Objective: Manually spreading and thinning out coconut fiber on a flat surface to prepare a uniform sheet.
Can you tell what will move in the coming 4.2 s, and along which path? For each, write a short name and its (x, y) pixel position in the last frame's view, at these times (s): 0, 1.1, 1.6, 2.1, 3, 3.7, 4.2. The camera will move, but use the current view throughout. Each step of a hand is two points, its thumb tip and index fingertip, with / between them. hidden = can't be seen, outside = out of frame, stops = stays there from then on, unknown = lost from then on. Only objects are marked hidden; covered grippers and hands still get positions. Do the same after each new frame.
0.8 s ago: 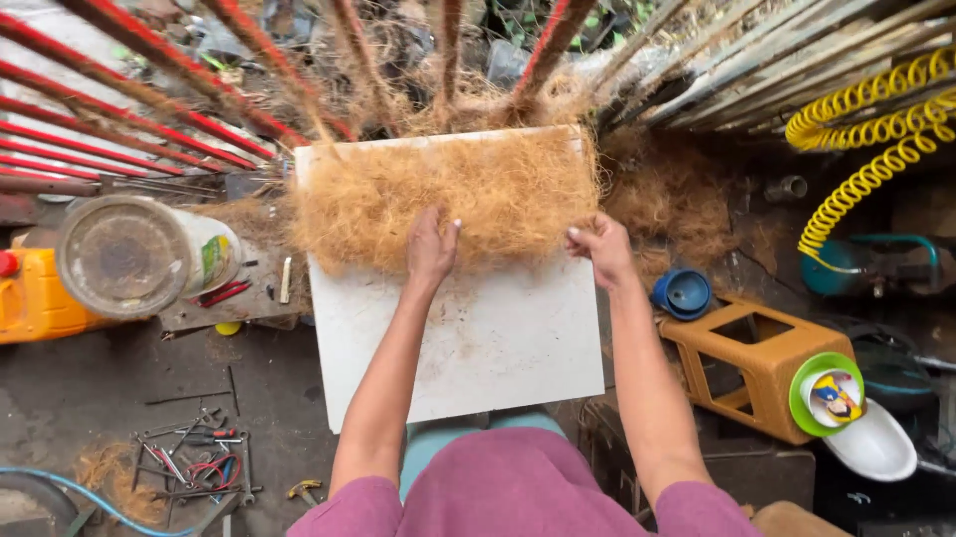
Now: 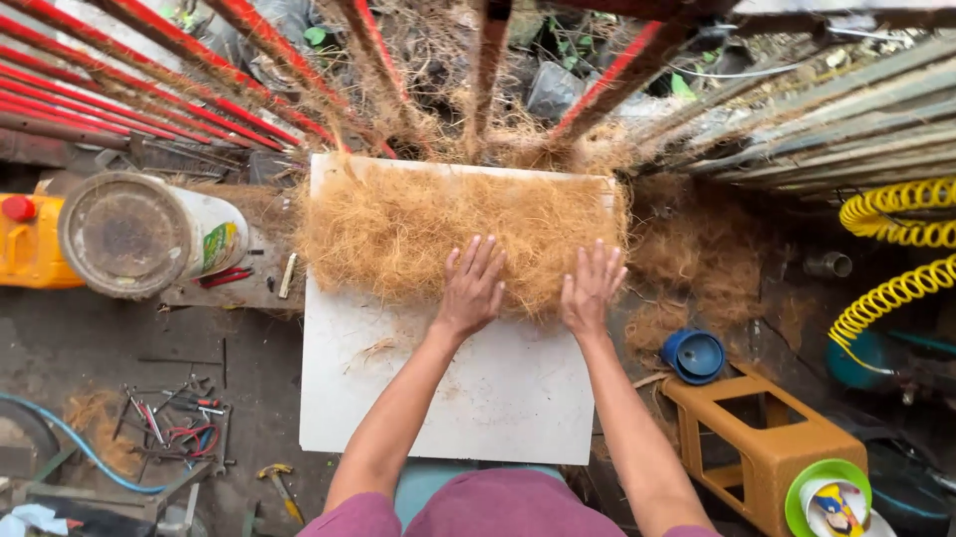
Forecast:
brown coconut fiber sheet: (463, 234) (451, 235) (455, 236) (455, 234) (442, 233) (435, 235) (452, 234)
left hand: (502, 281)/(507, 254) (362, 202)/(337, 180) (393, 226)/(376, 189) (392, 229)/(399, 218) (335, 189)/(333, 196) (301, 217)/(276, 195) (328, 221)/(323, 227)
right hand: (569, 276)/(578, 249) (443, 244)/(449, 209) (462, 218)/(471, 211) (446, 189)/(449, 198) (397, 218)/(407, 211) (370, 201)/(382, 180) (384, 218)/(395, 225)

